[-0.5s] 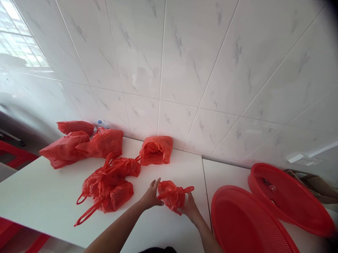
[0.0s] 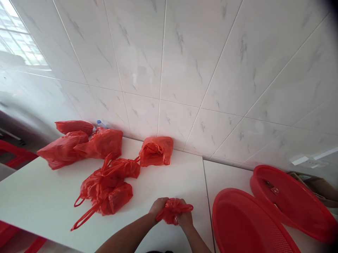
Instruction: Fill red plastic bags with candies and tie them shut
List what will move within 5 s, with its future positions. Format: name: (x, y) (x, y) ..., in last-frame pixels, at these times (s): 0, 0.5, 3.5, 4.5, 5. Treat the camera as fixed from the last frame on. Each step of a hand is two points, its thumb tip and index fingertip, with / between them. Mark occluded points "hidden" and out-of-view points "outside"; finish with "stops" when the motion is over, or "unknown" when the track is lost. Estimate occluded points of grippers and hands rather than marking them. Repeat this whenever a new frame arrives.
small filled red plastic bag: (172, 211) hidden (117, 173) stops
red bag stuffed with spare bags: (156, 151) (156, 151) (167, 170) (177, 178) (176, 172)
left hand: (170, 207)/(171, 209) (170, 210)/(169, 189) (162, 194)/(167, 181) (170, 174)/(172, 163) (176, 195)/(181, 188)

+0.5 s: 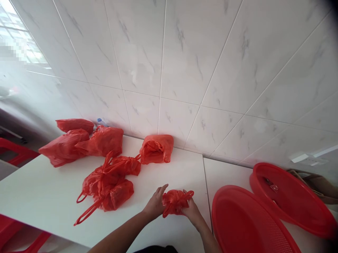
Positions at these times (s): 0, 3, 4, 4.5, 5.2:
red bag stuffed with spare bags: (157, 149) (167, 167) (177, 175) (176, 170) (164, 148)
left hand: (170, 206)/(169, 185) (162, 191)/(167, 178) (170, 171)/(172, 160) (176, 192)/(181, 185) (168, 179)/(168, 175)

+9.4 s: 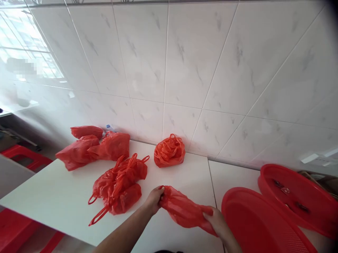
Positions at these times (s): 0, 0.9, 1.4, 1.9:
thin red plastic bag: (186, 210) (182, 195) (186, 205) (187, 200)
left hand: (167, 186)/(164, 192) (172, 189)/(167, 190) (171, 182)/(167, 183) (177, 196)/(174, 192)
right hand: (203, 210)/(204, 206) (193, 199)/(187, 189) (192, 227)/(188, 224) (200, 203)/(205, 193)

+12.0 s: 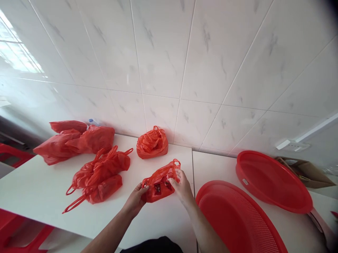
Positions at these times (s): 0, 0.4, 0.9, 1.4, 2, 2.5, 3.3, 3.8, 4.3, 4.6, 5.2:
thin red plastic bag: (161, 184) (160, 185) (161, 176) (161, 189) (156, 186) (156, 185) (154, 189) (156, 198) (156, 198) (157, 191) (152, 189)
handful of wrapped candies: (161, 187) (161, 184) (160, 179) (156, 187) (148, 184) (144, 181) hidden hidden hidden hidden hidden
left hand: (151, 186)/(150, 182) (149, 186)/(149, 182) (145, 175)/(143, 169) (143, 182)/(143, 178) (138, 179)/(136, 180) (136, 179)/(136, 178) (141, 180)/(143, 179) (135, 191)/(141, 174) unknown
right hand: (172, 177)/(175, 170) (175, 170)/(181, 161) (184, 166)/(185, 170) (182, 193)/(183, 196) (179, 190)/(185, 200) (179, 186)/(180, 189) (182, 176)/(175, 180) (178, 185)/(183, 176) (169, 190)/(167, 187) (178, 179)/(175, 185) (171, 179)/(168, 180)

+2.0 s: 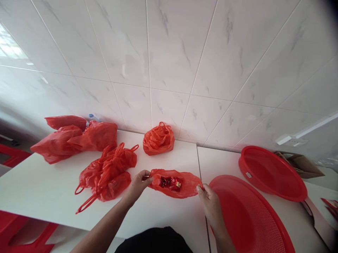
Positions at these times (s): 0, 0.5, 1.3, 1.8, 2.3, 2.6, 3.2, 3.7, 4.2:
thin red plastic bag: (174, 183) (172, 182) (174, 187) (174, 195) (172, 195) (173, 188) (170, 187) (164, 191) (165, 199)
left hand: (155, 178)/(152, 178) (152, 178)/(151, 177) (160, 179)/(163, 178) (152, 190)/(156, 172) unknown
right hand: (197, 187)/(203, 196) (196, 183)/(196, 185) (198, 173)/(191, 177) (194, 182)/(196, 173) (184, 187)/(181, 183) (194, 176)/(190, 181) (188, 177)/(185, 177) (175, 180)/(166, 174) (164, 183)/(165, 187)

